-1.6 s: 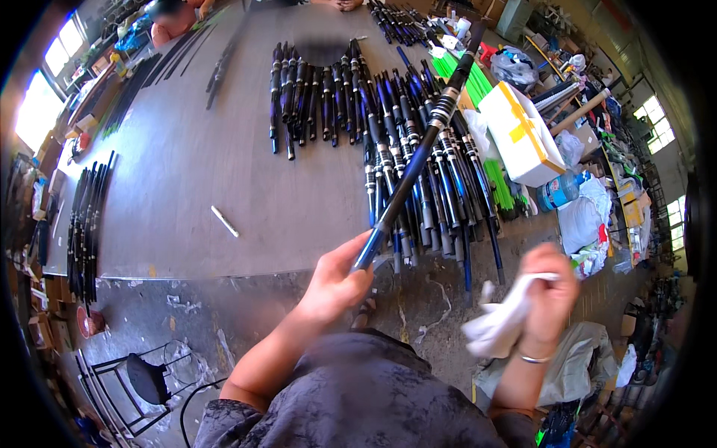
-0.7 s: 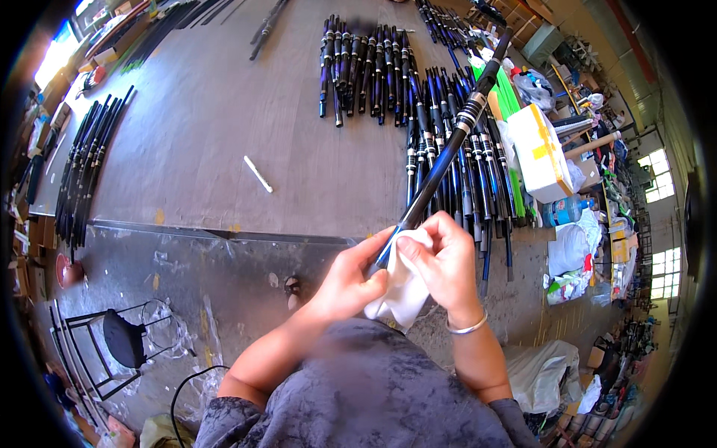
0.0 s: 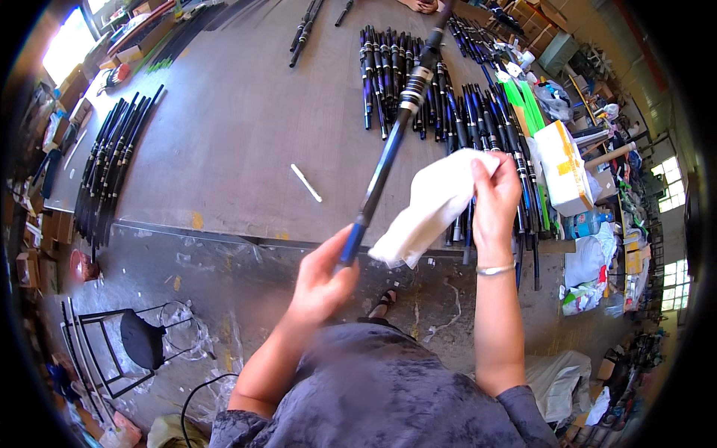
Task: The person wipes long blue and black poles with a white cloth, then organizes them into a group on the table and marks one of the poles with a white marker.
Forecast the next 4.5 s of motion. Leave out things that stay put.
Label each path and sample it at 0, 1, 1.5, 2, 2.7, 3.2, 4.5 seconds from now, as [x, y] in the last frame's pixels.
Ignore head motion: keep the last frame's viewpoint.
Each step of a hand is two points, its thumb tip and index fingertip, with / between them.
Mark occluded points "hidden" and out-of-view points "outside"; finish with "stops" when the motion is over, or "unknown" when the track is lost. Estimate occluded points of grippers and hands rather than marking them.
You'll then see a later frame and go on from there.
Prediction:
white cloth: [431, 207] [406, 213] stops
blue and black pole: [399, 129] [444, 130] [505, 141] [528, 170] hidden hidden hidden
blue and black pole: [365, 78] [365, 78] [365, 78] [365, 78] [365, 78] [369, 64] [212, 109]
left hand: [356, 270]/[356, 224] [401, 227]/[396, 199] [488, 224]/[477, 194] [412, 202]/[409, 193] [362, 135]/[353, 136] [368, 98]/[358, 101] [215, 79]/[225, 89]
right hand: [475, 161]/[480, 159] [454, 169]/[446, 160] [492, 175]/[494, 165] [531, 212]/[538, 200] [546, 215]/[553, 203] [505, 295]/[512, 287] [276, 267]/[291, 275]

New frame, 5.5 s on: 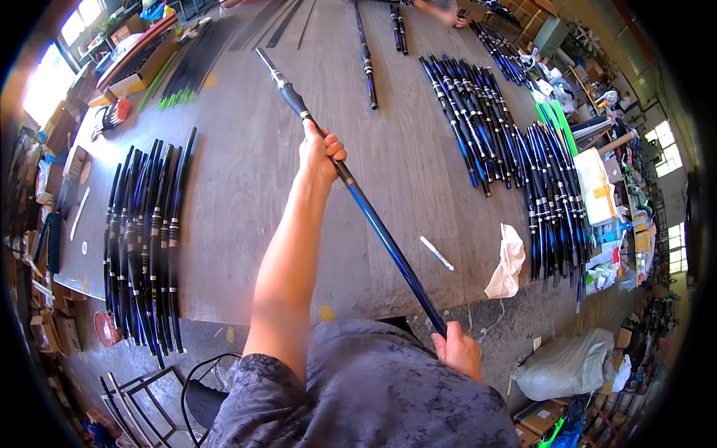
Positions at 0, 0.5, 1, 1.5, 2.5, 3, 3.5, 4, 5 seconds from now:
blue and black pole: [350, 183] [365, 186] [353, 191] [372, 182] [355, 195] [364, 202] [372, 226] [356, 198] [356, 198]
left hand: [304, 121]/[325, 133] [322, 116]/[336, 133] [317, 123]/[334, 141] [324, 111]/[346, 116] [313, 122]/[333, 138] [353, 181]/[330, 166] [375, 228]/[367, 208] [362, 239]/[358, 215] [429, 216]/[429, 216]
right hand: [431, 337]/[445, 330] [436, 319]/[452, 300] [423, 332]/[436, 328] [452, 328]/[443, 331] [428, 339]/[438, 342] [423, 329]/[429, 332] [458, 262]/[463, 264] [478, 159]/[494, 153] [422, 265]/[414, 259]

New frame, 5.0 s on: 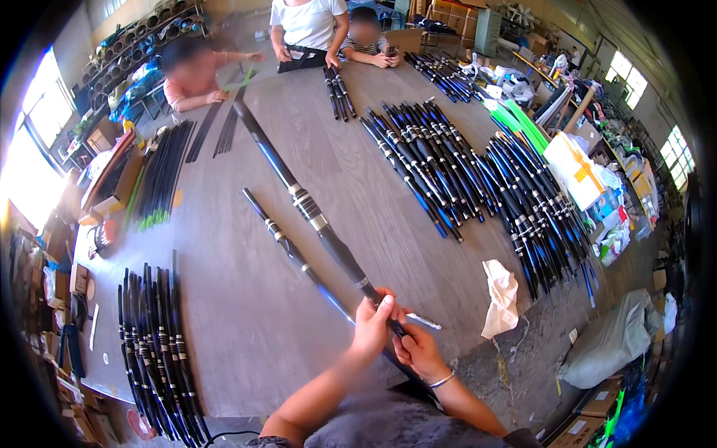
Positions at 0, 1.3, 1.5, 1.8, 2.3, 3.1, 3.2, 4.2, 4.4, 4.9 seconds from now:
blue and black pole: [325, 232] [327, 247] [327, 251] [337, 262] [352, 281] [324, 285] stops
bunch of three blue and black poles: hidden hidden hidden hidden hidden hidden [409, 154] [354, 114] [339, 120] [341, 124]
left hand: [389, 296]/[392, 294] [270, 200]/[287, 218] [272, 204]/[289, 221] [283, 216]/[303, 226] [345, 292]/[333, 271] [350, 308]/[337, 287] [349, 310]/[337, 290] [348, 311]/[339, 290] stops
right hand: [402, 337]/[394, 333] [422, 388]/[437, 377] [422, 395]/[435, 388] [431, 401]/[437, 398] [443, 384]/[451, 387] [434, 198]/[452, 179] [432, 199]/[447, 181] [379, 160]/[389, 154] [357, 161]/[367, 154] [361, 163]/[375, 146]

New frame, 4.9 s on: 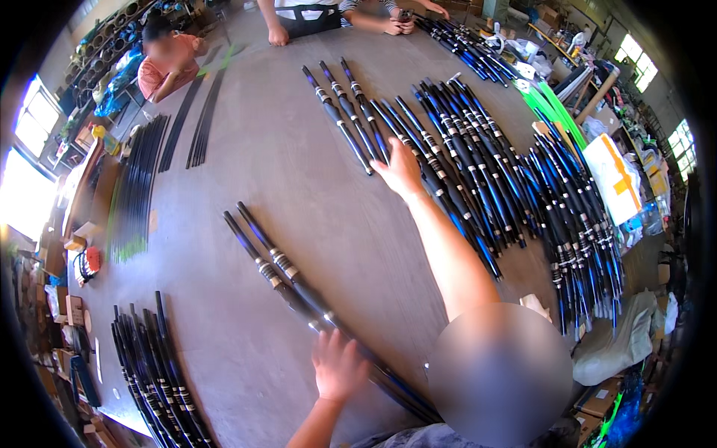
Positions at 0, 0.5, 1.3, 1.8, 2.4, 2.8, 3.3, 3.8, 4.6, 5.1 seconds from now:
blue and black pole: hidden hidden hidden [443, 167] [488, 197] [421, 323] [354, 307] [318, 327] [433, 263] [444, 230]
left hand: [364, 364]/[354, 342] [359, 356]/[350, 338] [360, 362]/[351, 341] [359, 359]/[351, 340] [397, 374]/[392, 359] [391, 383]/[381, 371] [419, 414]/[423, 410] [412, 436]/[418, 427] [288, 337]/[273, 325] [272, 332]/[251, 321]
right hand: [376, 165]/[394, 142] [466, 253]/[480, 236] [404, 157]/[417, 151] [474, 243]/[486, 231] [496, 307]/[496, 311] [459, 415]/[463, 406] [409, 423]/[404, 412] [411, 430]/[405, 421] [475, 373]/[456, 377] [470, 326]/[450, 333]

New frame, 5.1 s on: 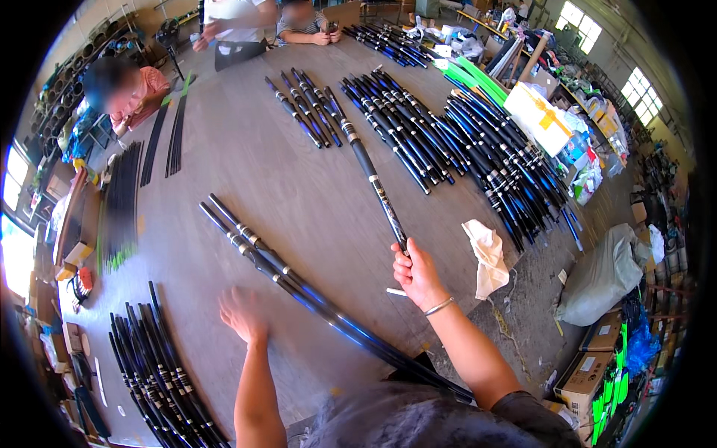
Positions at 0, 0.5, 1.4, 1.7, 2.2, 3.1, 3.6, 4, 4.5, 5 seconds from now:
blue and black pole: [366, 166] [339, 146] [372, 154] [372, 158] [372, 158] [372, 158] [370, 153] [388, 128] [331, 113] [271, 112]
blue and black pole: hidden hidden hidden [406, 131] [398, 116] [410, 138] [412, 145] hidden hidden hidden
right hand: [410, 239]/[395, 249] [378, 206]/[364, 218] [404, 209]/[402, 218] [416, 175]/[428, 175] [425, 163]/[424, 169] [447, 181]/[441, 186] [405, 208]/[414, 204] [413, 206]/[402, 207] [362, 160]/[348, 169] [294, 137]/[291, 148]

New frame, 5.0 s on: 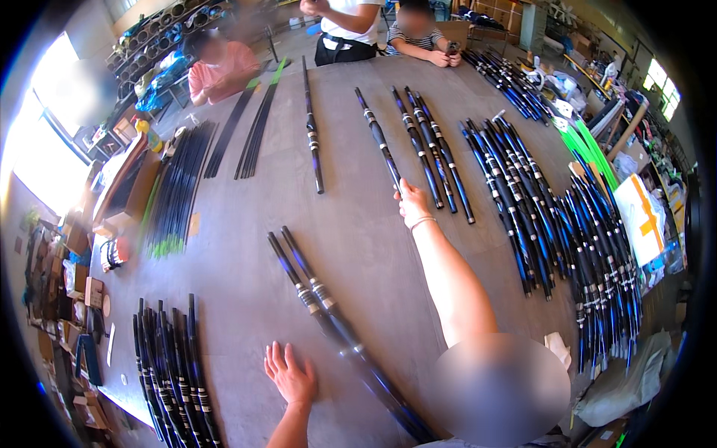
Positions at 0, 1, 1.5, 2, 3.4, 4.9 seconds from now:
blue and black pole: [380, 139] [391, 127] [391, 127] hidden hidden hidden
blue and black pole: [501, 205] [501, 205] [499, 205] [447, 311] [316, 369] [387, 349]
left hand: [306, 361]/[288, 346] [298, 355]/[280, 340] [304, 354]/[285, 340] [327, 375]/[312, 357] [294, 340]/[308, 355] [345, 365]/[359, 354]
right hand: [401, 178]/[395, 189] [517, 296]/[530, 294] [532, 255]/[524, 263] [473, 428]/[456, 429] outside outside/[454, 446]

